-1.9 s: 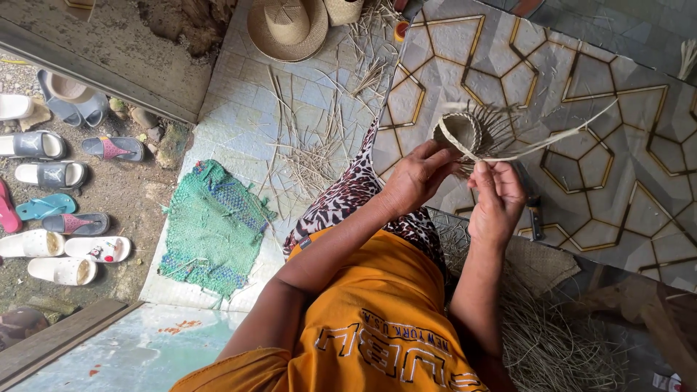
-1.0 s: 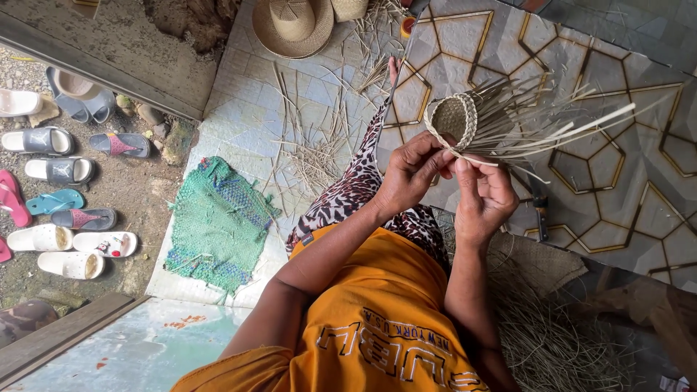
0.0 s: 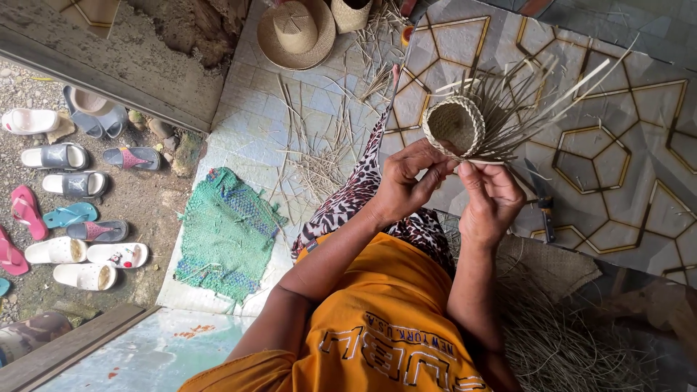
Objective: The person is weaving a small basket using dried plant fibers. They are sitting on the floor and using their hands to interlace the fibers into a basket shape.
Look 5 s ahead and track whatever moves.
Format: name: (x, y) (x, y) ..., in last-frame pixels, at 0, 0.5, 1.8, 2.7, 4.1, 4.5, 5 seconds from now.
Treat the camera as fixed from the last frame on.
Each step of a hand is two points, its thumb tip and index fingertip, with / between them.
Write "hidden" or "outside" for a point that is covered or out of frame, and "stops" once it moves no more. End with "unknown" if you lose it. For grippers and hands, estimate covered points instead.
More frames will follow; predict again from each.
small woven basket with loose fibers: (455, 127) (457, 128) (426, 114) (453, 136) (451, 142) (448, 140) (444, 135)
wooden-handled awl: hidden hidden hidden (645, 239) (483, 181) stops
left hand: (454, 164)/(453, 170) (462, 166)/(456, 167) (428, 129)/(424, 143) (436, 162)/(444, 168) (438, 175)/(442, 178) (441, 174)/(432, 183) (438, 166)/(436, 166)
right hand: (465, 162)/(472, 162) (455, 158)/(464, 159) (469, 173)/(470, 170) (616, 224)/(630, 215) (462, 170)/(474, 173) (459, 170)/(468, 172) (463, 172)/(467, 178)

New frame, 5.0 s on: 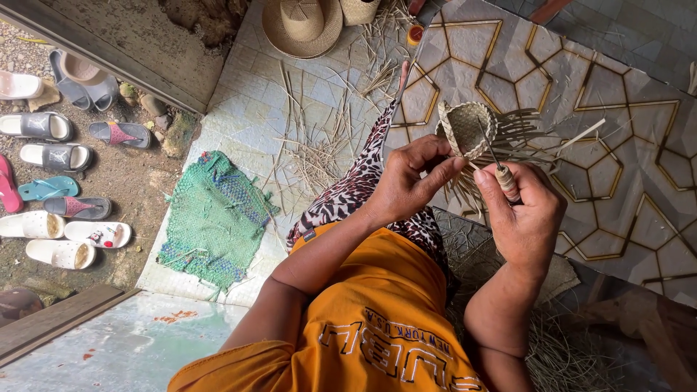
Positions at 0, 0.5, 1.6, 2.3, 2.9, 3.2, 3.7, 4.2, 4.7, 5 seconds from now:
small woven basket with loose fibers: (470, 130) (462, 128) (458, 131) (459, 132) (451, 132) (452, 131) (475, 141) (474, 141) stops
wooden-handled awl: (503, 174) (510, 168) (501, 163) (500, 164) (501, 167) (504, 173) (507, 174) (522, 179) (516, 177) (521, 180)
left hand: (462, 160)/(458, 161) (450, 154)/(444, 165) (445, 156)/(444, 160) (446, 156)/(445, 163) (447, 157)/(439, 166) (446, 156)/(427, 171) (454, 161)/(452, 169) (453, 159)/(453, 163) (451, 161)/(447, 170) (449, 160)/(451, 165)
right hand: (483, 169)/(487, 175) (512, 176)/(514, 158) (516, 170)/(505, 164) (540, 193)/(503, 166) (539, 196)/(494, 166) (534, 187)/(491, 171) (535, 180)/(499, 174) (568, 210)/(515, 178) (551, 206)/(509, 179) (563, 208)/(512, 180)

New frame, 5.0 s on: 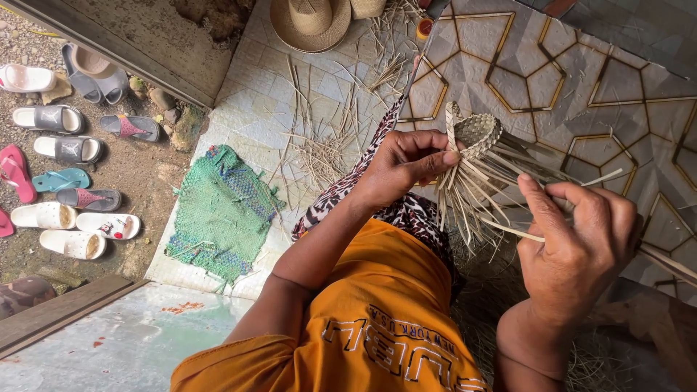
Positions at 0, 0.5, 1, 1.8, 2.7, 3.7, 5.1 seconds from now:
wooden-handled awl: (528, 177) (532, 181) (530, 180) (527, 179) (510, 175) (501, 174) (503, 174)
left hand: (455, 156)/(457, 161) (456, 156)/(455, 163) (458, 159)/(453, 167) (458, 160)/(454, 168) (462, 166)/(461, 173) (458, 171)/(459, 173) (465, 173)/(456, 180)
right hand: (571, 206)/(520, 177) (584, 213)/(526, 182) (576, 203)/(522, 182) (573, 212)/(522, 180) (519, 179)/(516, 174) (523, 176)/(504, 176) (537, 182)/(506, 176)

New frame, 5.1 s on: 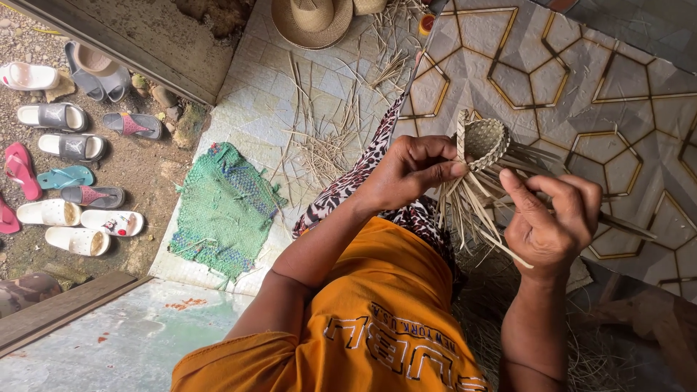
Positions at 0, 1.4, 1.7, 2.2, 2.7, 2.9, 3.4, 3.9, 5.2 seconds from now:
small woven basket with loose fibers: (484, 144) (477, 152) (483, 153) (485, 146) (485, 142) (485, 142) (482, 143) (482, 143) (468, 162)
wooden-handled awl: (503, 171) (493, 174) (488, 173) (494, 165) (491, 161) (492, 161) (490, 162) (490, 162) (495, 167)
left hand: (465, 170)/(455, 177) (465, 176)/(458, 184) (468, 177)/(461, 181) (473, 173)/(470, 162) (470, 162)/(467, 161) (467, 164)/(469, 159) (461, 161)/(467, 157) (462, 165)/(465, 155) (446, 145)/(438, 137)
right hand: (538, 179)/(506, 174) (505, 177)/(502, 175) (499, 175)/(498, 172) (506, 169)/(506, 159) (504, 166)/(501, 158) (506, 168)/(503, 157) (502, 169)/(502, 159) stops

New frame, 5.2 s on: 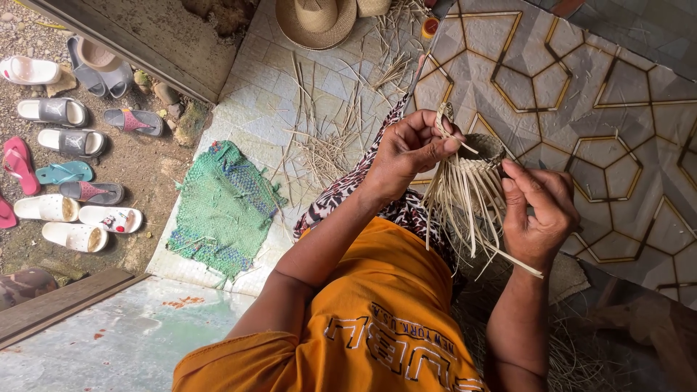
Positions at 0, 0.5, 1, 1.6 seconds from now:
wooden-handled awl: (501, 167) (499, 167) (491, 165) (483, 161)
right hand: (511, 173)/(511, 162) (507, 172)/(508, 163) (503, 171)/(499, 163) (496, 172)/(486, 160)

